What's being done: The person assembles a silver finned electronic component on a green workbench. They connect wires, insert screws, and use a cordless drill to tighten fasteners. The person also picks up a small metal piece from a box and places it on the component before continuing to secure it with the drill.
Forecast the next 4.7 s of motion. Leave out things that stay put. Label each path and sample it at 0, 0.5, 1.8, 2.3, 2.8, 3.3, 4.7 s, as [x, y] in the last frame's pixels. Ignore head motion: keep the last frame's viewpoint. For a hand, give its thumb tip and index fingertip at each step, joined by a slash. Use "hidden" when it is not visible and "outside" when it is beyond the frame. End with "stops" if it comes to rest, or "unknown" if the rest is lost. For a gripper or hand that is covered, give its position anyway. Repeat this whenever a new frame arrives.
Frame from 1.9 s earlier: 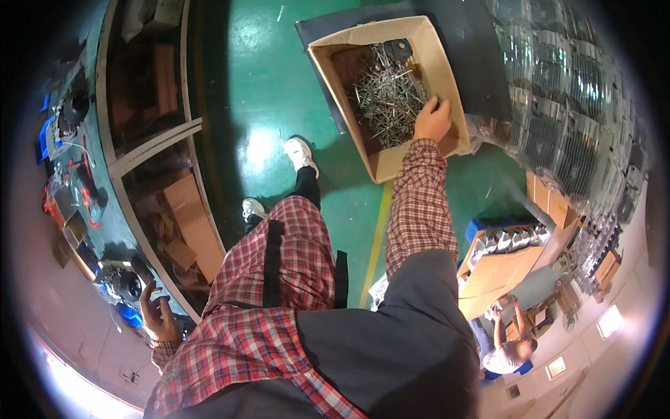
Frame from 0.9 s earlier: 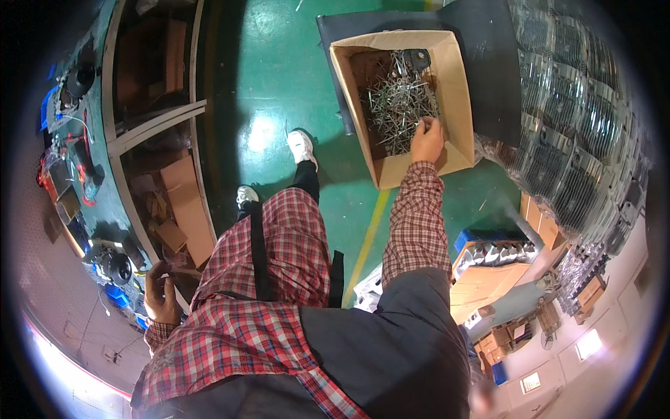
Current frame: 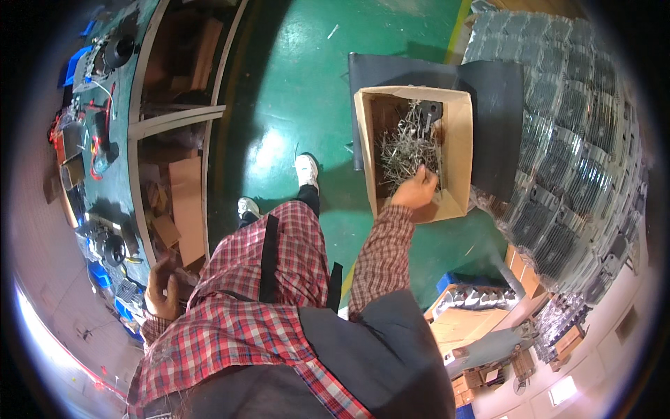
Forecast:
silver finned electronic component: hidden hidden [105, 54] [115, 52] [104, 64] [94, 71] [110, 58]
small thin metal strip: [427, 167] [434, 162] hidden hidden [100, 44] hidden [69, 87]
left hand: [170, 276]/[166, 259] [175, 263]/[172, 245] [105, 79]/[120, 77] [111, 70]/[134, 76] [103, 67]/[109, 94] [103, 69]/[93, 105] [96, 85]/[88, 88]
right hand: [423, 165]/[423, 170] [483, 161]/[474, 164] [93, 43]/[99, 44] [106, 34]/[112, 32] [108, 39]/[112, 38] [72, 71]/[76, 69] [58, 93]/[60, 92]

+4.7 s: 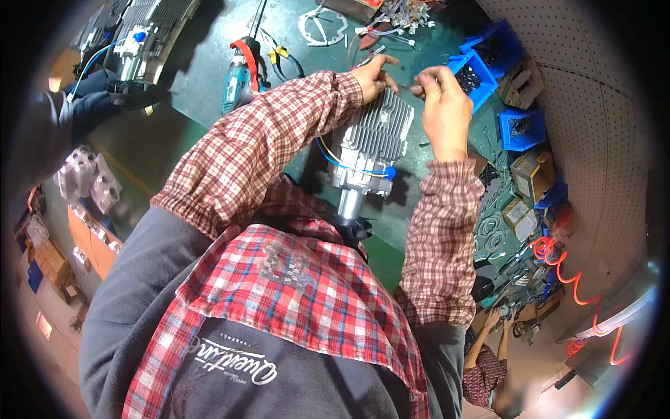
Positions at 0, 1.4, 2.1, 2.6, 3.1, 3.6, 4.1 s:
small thin metal strip: [408, 88] [374, 157] [374, 159] [390, 156] [391, 97] hidden hidden
left hand: [377, 84]/[396, 65] [380, 79]/[396, 60] [379, 83]/[394, 65] [379, 93]/[389, 67] [370, 95]/[379, 80] [382, 95]/[378, 92] [379, 99]/[376, 95]
right hand: [424, 76]/[424, 77] [382, 164]/[385, 159] [382, 166]/[383, 159] [373, 167]/[378, 163] [408, 105]/[404, 101] [476, 35]/[466, 32] [431, 30]/[430, 33]

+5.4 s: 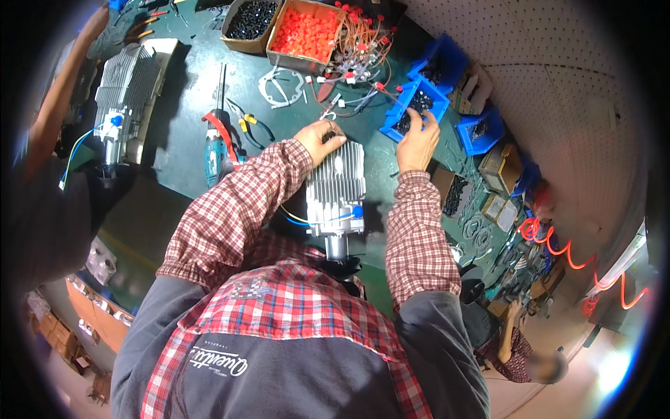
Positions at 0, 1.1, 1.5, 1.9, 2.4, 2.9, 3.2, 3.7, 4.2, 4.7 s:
wire harness with red and white connectors: [385, 93] [425, 151] [366, 187] [341, 162] [339, 165] [340, 173] [340, 176] [341, 186] stops
left hand: [342, 141]/[339, 137] [343, 134]/[339, 130] [344, 136]/[341, 130] [343, 135]/[342, 127] [340, 150]/[345, 126] [340, 149]/[343, 127] [341, 152]/[343, 127] [340, 156]/[354, 129] [340, 154]/[345, 129] [328, 154]/[345, 146]
right hand: [414, 129]/[416, 111] [442, 165]/[448, 161] [382, 176]/[394, 179] [347, 168]/[356, 169] [341, 165]/[350, 168] [344, 183]/[353, 185] [345, 180]/[353, 184] [346, 196]/[356, 200] stops

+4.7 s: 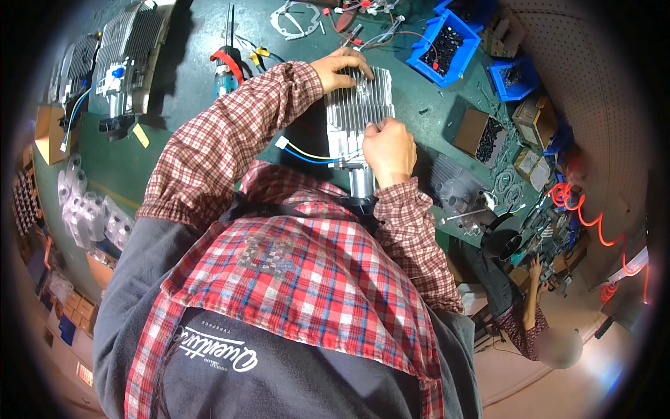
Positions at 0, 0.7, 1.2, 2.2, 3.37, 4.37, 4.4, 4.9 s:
small thin metal strip: hidden hidden hidden hidden [366, 112] [374, 122] [374, 123] [368, 123]
wire harness with red and white connectors: [368, 113] [370, 123] [365, 123] [369, 103] [363, 100] [372, 108] stops
left hand: [350, 85]/[369, 76] [358, 78]/[369, 77] [356, 78]/[355, 50] [354, 87]/[355, 51] [352, 89]/[364, 51] [355, 109]/[358, 76] [351, 110]/[352, 87] [362, 129]/[368, 98]
right hand: [372, 126]/[380, 134] [372, 136]/[388, 136] [366, 141]/[369, 132] [408, 72]/[403, 60] [372, 114]/[373, 108] [374, 126]/[381, 124] [375, 126]/[381, 123] [371, 128]/[375, 124]

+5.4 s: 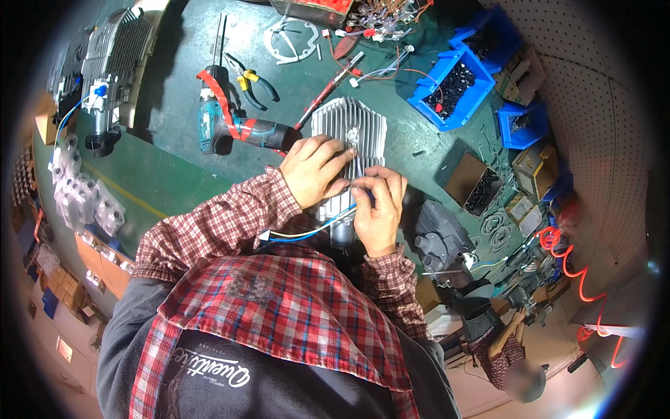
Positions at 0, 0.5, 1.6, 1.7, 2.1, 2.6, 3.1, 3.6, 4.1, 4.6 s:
left hand: [342, 180]/[355, 153] [345, 193]/[358, 174] [339, 188]/[357, 165] [337, 188]/[356, 166] [335, 184]/[351, 166] [338, 181]/[342, 159] [339, 181]/[342, 155] [337, 181]/[352, 157] [341, 179]/[358, 156] [338, 180]/[360, 161]
right hand: [356, 186]/[361, 184] [359, 192]/[375, 173] [362, 191]/[387, 172] [363, 193]/[384, 176] [364, 190]/[373, 183] [356, 183]/[367, 177] [361, 193]/[361, 183] [355, 196]/[390, 165] [359, 181]/[388, 153] [357, 180]/[382, 153]

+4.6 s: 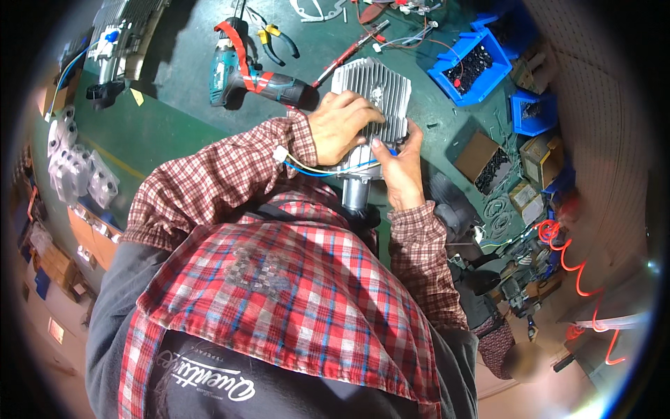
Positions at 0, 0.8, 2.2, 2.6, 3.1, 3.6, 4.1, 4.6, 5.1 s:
silver finned electronic component: [365, 132] [365, 135] [379, 118] [352, 135] [352, 138] [355, 138] [360, 133] [348, 133] [345, 130]
wire harness with red and white connectors: [376, 126] [378, 126] [378, 158] [378, 158] [378, 158] [378, 158] [378, 158] [378, 167] [359, 167]
yellow and black pliers: [269, 34] [269, 34] [271, 25] [369, 209] [368, 190] [366, 189] [446, 181] [414, 116] [414, 116]
left hand: [355, 140]/[381, 120] [359, 141]/[383, 145] [348, 118]/[337, 89] [354, 105]/[331, 60] [355, 123]/[377, 136] [365, 132]/[376, 141] [366, 108]/[332, 65] [343, 102]/[324, 90] [338, 101]/[328, 93]
right hand: [374, 142]/[400, 119] [401, 149]/[405, 122] [273, 38]/[285, 35] [363, 208]/[361, 208] [361, 193]/[366, 204] [353, 195]/[375, 197] [426, 178]/[439, 184] [387, 160]/[389, 158] [371, 163]/[381, 163]

